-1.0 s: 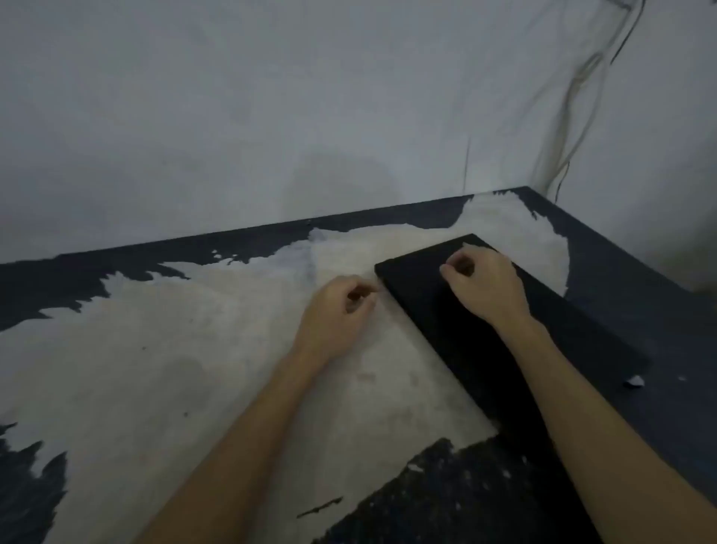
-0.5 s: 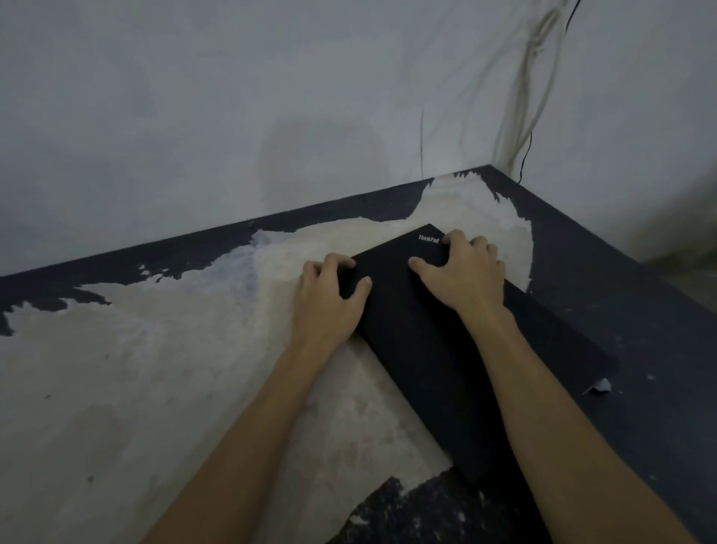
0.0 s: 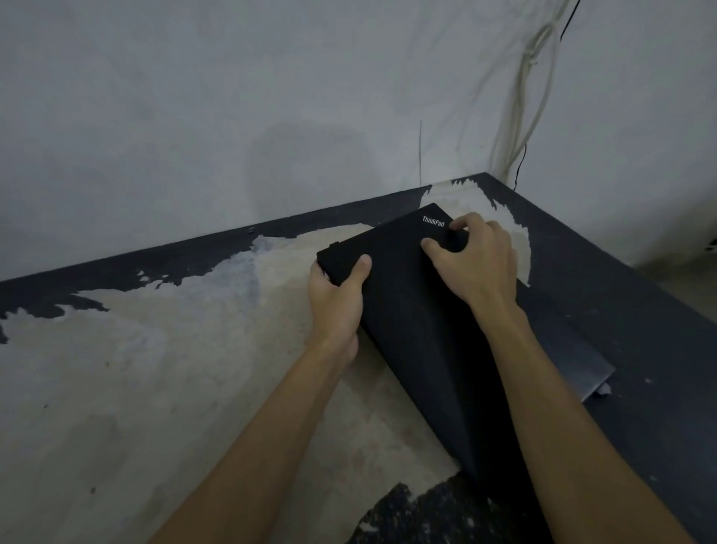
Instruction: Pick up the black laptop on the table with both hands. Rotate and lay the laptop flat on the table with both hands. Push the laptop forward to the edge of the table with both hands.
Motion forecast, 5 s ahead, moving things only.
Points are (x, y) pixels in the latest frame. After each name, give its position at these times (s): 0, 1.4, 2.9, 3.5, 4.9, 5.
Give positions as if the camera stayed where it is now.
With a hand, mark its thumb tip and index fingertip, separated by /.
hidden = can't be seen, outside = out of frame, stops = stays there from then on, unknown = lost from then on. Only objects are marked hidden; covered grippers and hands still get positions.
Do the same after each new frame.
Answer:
black ThinkPad laptop: (454, 320) (180, 341) (189, 245) (48, 287) (147, 312) (148, 311)
left hand: (365, 257)/(341, 252) (118, 261)/(134, 261) (133, 252)/(59, 232) outside (64, 307)/(38, 282) (68, 306)/(40, 282)
right hand: (425, 238)/(452, 226) (239, 242)/(238, 255) (310, 240)/(308, 239) (184, 265)/(231, 239) (239, 258)/(261, 231) (238, 255)/(264, 227)

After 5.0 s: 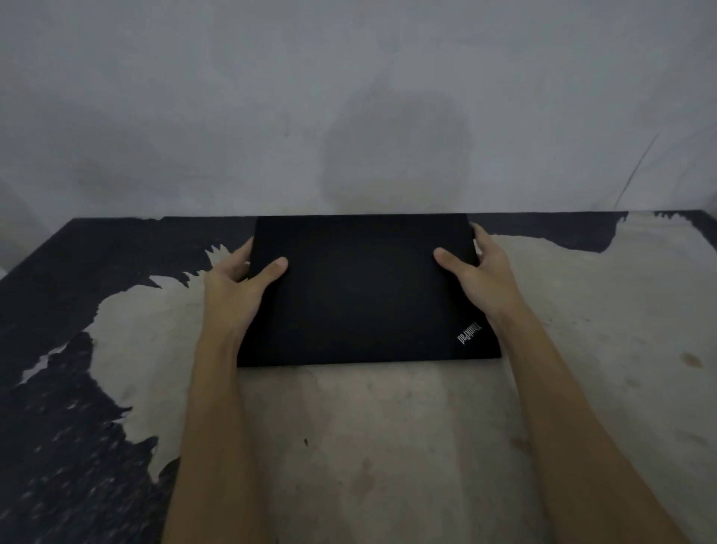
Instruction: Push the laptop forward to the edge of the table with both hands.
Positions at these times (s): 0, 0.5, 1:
left hand: (286, 258)/(271, 231) (289, 258)/(265, 242) (291, 261)/(279, 254)
right hand: (436, 246)/(458, 222) (440, 251)/(468, 229) (434, 259)/(448, 243)

